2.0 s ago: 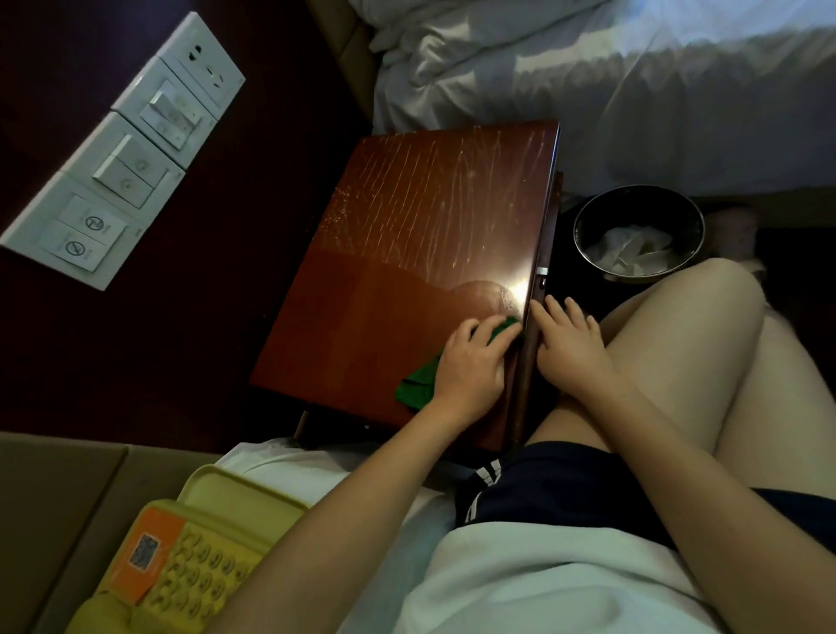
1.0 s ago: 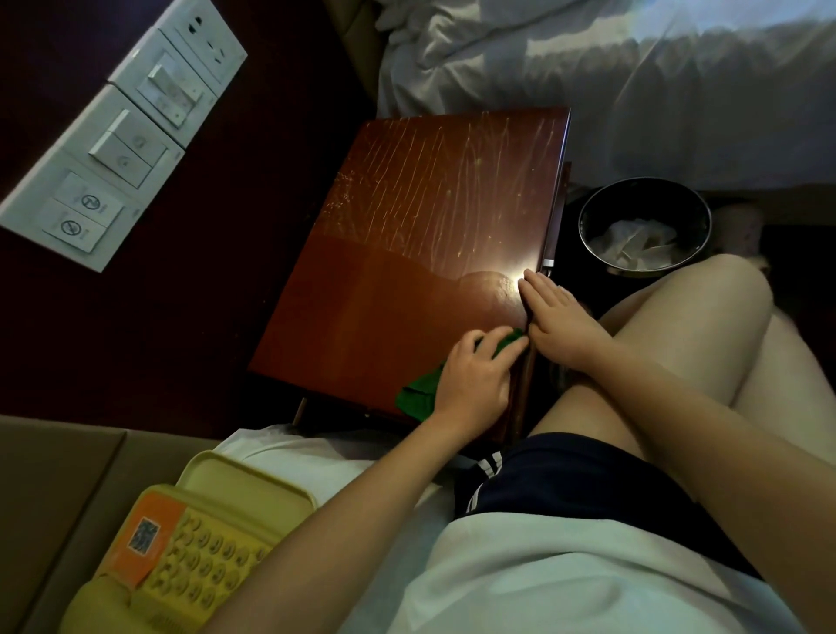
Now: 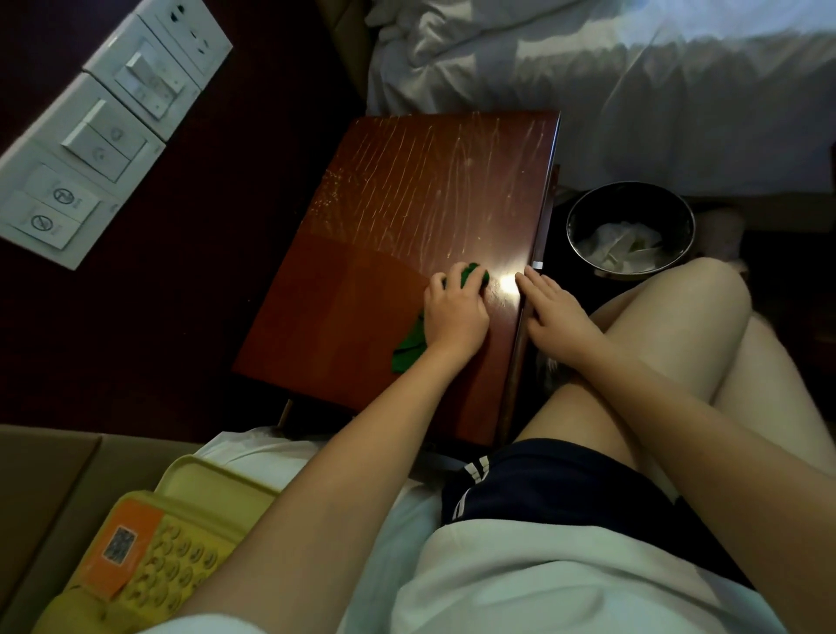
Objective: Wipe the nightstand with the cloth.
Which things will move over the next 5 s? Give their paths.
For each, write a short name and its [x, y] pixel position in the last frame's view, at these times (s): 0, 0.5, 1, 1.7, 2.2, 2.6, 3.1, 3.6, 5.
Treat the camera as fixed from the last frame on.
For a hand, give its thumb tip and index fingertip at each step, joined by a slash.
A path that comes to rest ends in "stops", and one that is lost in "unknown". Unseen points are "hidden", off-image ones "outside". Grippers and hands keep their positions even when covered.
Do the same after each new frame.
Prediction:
green cloth: [434, 322] [438, 367] [434, 384] [415, 356] [361, 314] [377, 324] [398, 339] [353, 300] [407, 316]
left hand: [471, 288]/[478, 263] [493, 368]/[514, 347] [477, 359]/[486, 334] [452, 325]/[457, 300] [371, 283]/[367, 262] [408, 285]/[411, 264] [438, 311]/[443, 293] [374, 265]/[372, 251] [444, 281]/[447, 264]
right hand: [531, 315]/[519, 270] [540, 309]/[517, 260] [525, 328]/[498, 286] [544, 331]/[509, 284] [503, 325]/[502, 286] [499, 322]/[500, 283] [489, 340]/[500, 285] [488, 340]/[498, 286] [490, 349]/[498, 288]

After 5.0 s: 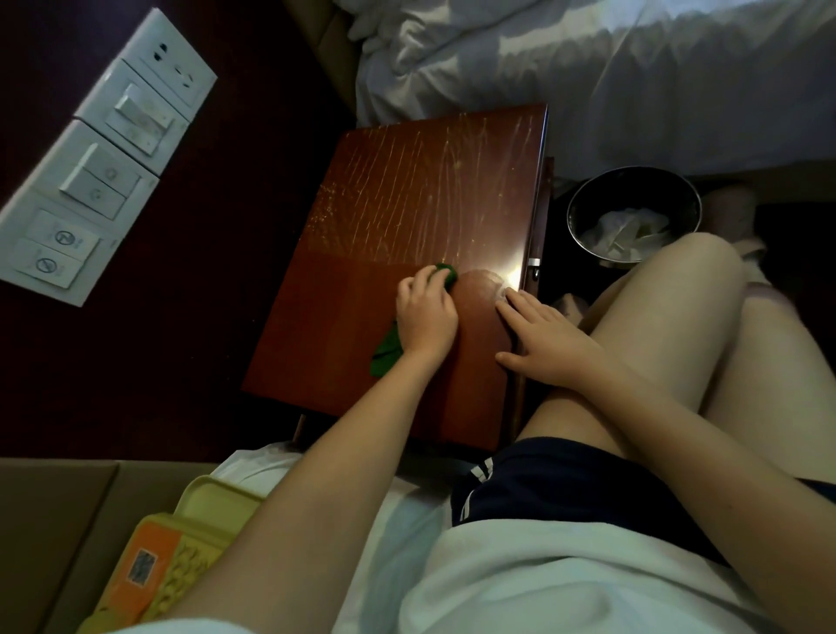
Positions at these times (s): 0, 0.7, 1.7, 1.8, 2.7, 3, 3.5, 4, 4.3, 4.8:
green cloth: [406, 324] [364, 342] [396, 355] [398, 348] [370, 360] [357, 336] [327, 309] [310, 293] [307, 284] [302, 277]
left hand: [440, 286]/[442, 268] [382, 301]/[383, 284] [440, 334]/[454, 315] [436, 318]/[447, 299] [394, 314]/[395, 297] [375, 288]/[375, 273] [323, 265]/[319, 255] [299, 253]/[296, 245] [293, 251]/[292, 242] [294, 251]/[302, 240]
right hand: [490, 352]/[494, 289] [484, 384]/[489, 313] [504, 385]/[491, 326] [507, 382]/[490, 327] [488, 358]/[473, 310] [489, 307]/[454, 289] [490, 262]/[465, 270] [492, 260]/[460, 260] stops

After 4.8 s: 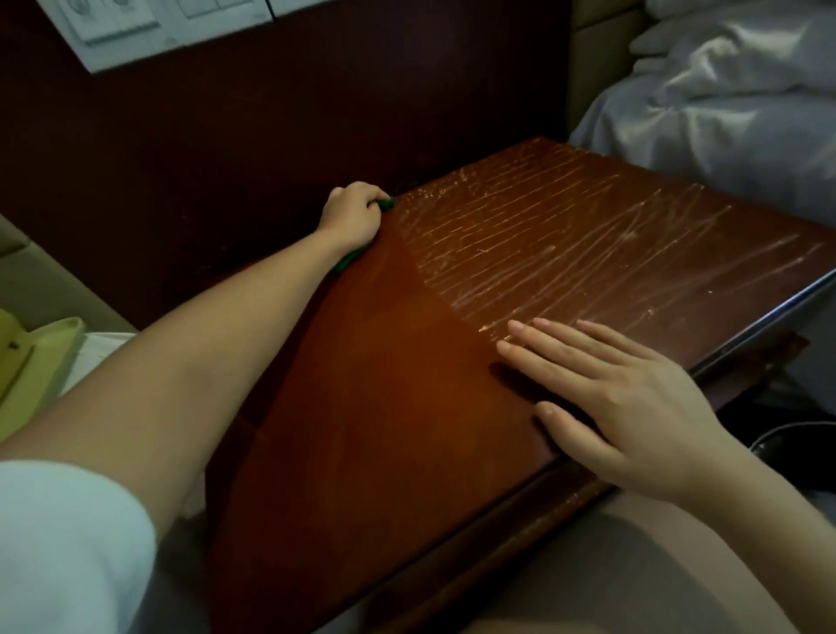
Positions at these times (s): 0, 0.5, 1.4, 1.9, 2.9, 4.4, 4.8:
green cloth: [358, 235] [365, 299] [361, 228] [370, 215] [360, 234] [377, 236] [377, 272]
left hand: [368, 202]/[391, 202] [394, 258]/[421, 253] [383, 188]/[388, 192] [387, 193]/[391, 196] [388, 201]/[397, 200] [406, 210]/[417, 203] [410, 256]/[423, 247]
right hand: [531, 386]/[499, 334] [530, 389]/[506, 328] [522, 382]/[485, 308] [535, 359]/[504, 281] [539, 348]/[512, 270] [524, 338]/[493, 282] [524, 344]/[477, 279]

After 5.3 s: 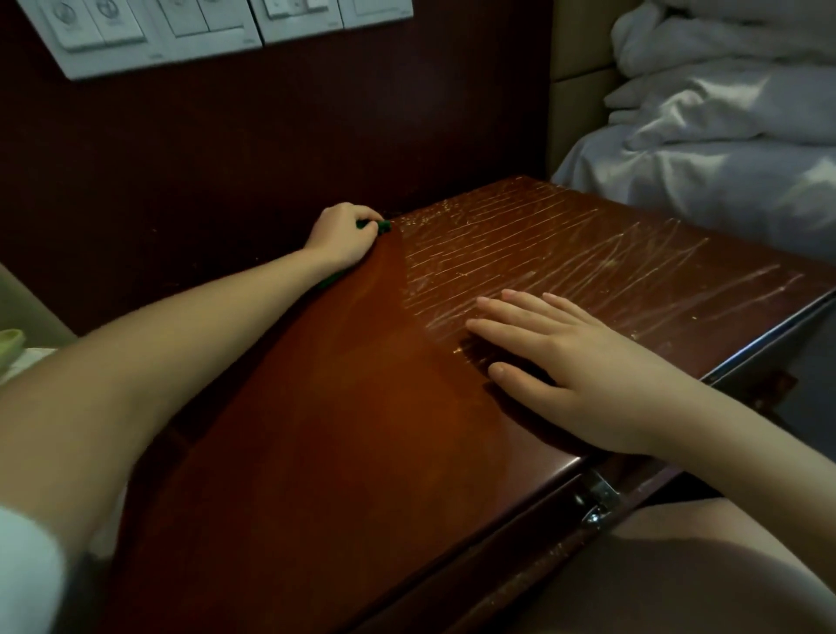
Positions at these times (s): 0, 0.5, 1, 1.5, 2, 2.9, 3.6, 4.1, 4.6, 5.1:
green cloth: [355, 243] [368, 235] [365, 282] [371, 233] [371, 235] [367, 230] [375, 233] [354, 287] [368, 250] [381, 229]
left hand: [375, 218]/[387, 220] [387, 224]/[396, 226] [398, 278]/[419, 272] [390, 218]/[397, 220] [388, 220]/[396, 218] [384, 215]/[393, 219] [396, 220]/[409, 219] [391, 273]/[411, 267] [400, 225]/[411, 225] [406, 211]/[416, 211]
right hand: [489, 364]/[445, 301] [505, 362]/[449, 305] [499, 360]/[457, 301] [501, 357]/[462, 300] [500, 355]/[461, 303] [491, 356]/[462, 300] [491, 356]/[462, 302] [491, 356]/[463, 306] [494, 357]/[459, 307] [514, 360]/[461, 306]

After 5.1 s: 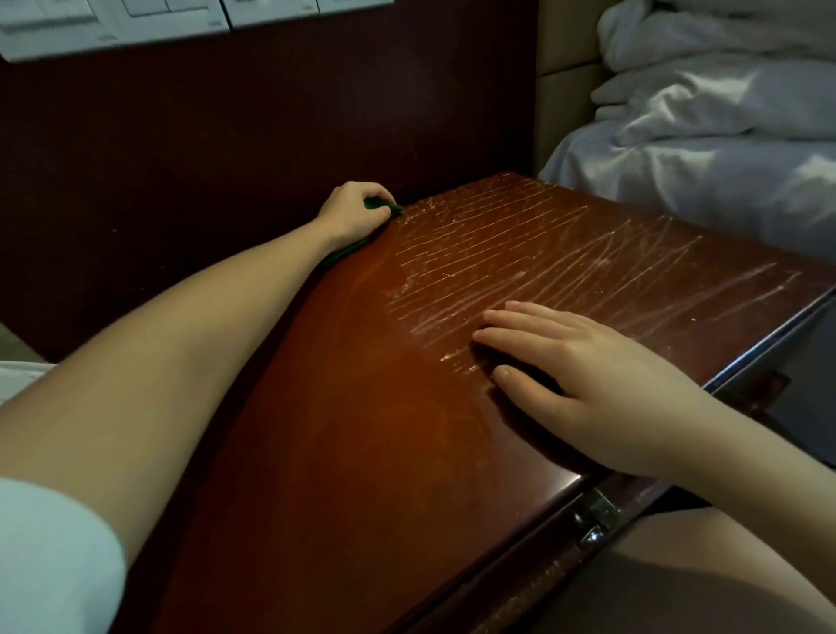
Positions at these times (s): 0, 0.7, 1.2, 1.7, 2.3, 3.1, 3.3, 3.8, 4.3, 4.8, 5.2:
green cloth: [363, 227] [363, 240] [359, 269] [371, 224] [369, 233] [361, 247] [367, 235] [378, 219] [358, 263] [312, 349] [356, 283]
left hand: [389, 209]/[400, 209] [389, 228]/[400, 226] [396, 245]/[407, 242] [389, 202]/[400, 202] [391, 210]/[400, 211] [393, 223]/[403, 223] [395, 211]/[404, 213] [398, 206]/[405, 206] [387, 251]/[399, 245] [380, 332]/[403, 324] [391, 269]/[405, 261]
right hand: [508, 370]/[448, 310] [488, 360]/[450, 308] [485, 362]/[449, 308] [497, 368]/[446, 306] [478, 357]/[446, 306] [479, 357]/[448, 309] [477, 356]/[451, 307] [498, 368]/[448, 306] [485, 366]/[453, 311] [476, 365]/[454, 316] [476, 364]/[450, 317]

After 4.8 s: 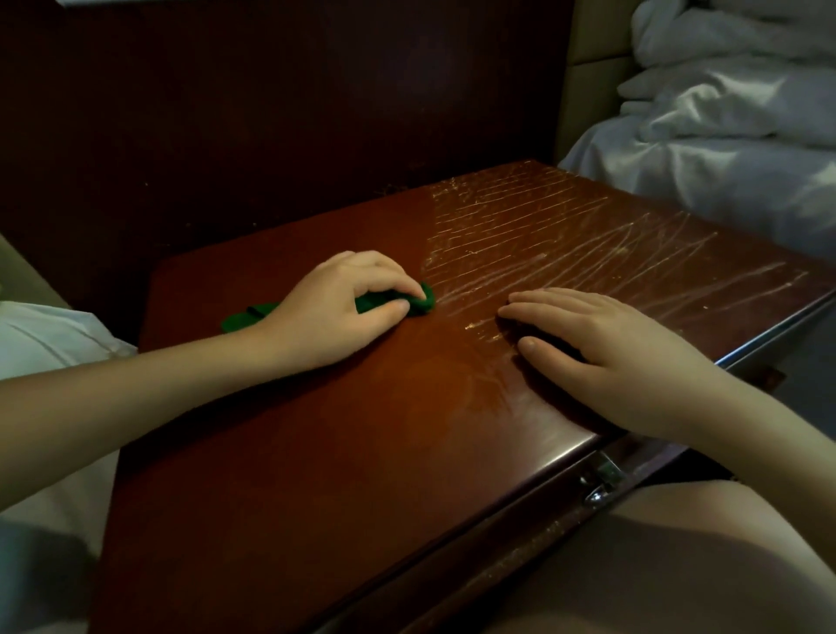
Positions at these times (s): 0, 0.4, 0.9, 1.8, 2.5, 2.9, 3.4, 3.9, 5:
green cloth: [342, 310] [381, 254] [395, 209] [346, 338] [393, 219] [398, 226] [375, 295] [370, 352] [394, 202]
left hand: [408, 299]/[430, 293] [417, 242]/[430, 236] [415, 200]/[423, 197] [420, 336]/[449, 330] [419, 207]/[428, 205] [421, 214]/[431, 210] [436, 283]/[457, 280] [448, 359]/[478, 355] [414, 189]/[421, 191]
right hand: [503, 332]/[481, 288] [505, 330]/[477, 288] [519, 341]/[480, 291] [509, 335]/[480, 287] [521, 338]/[479, 287] [503, 329]/[479, 288] [508, 332]/[479, 288] [506, 322]/[480, 288] [518, 334]/[475, 285]

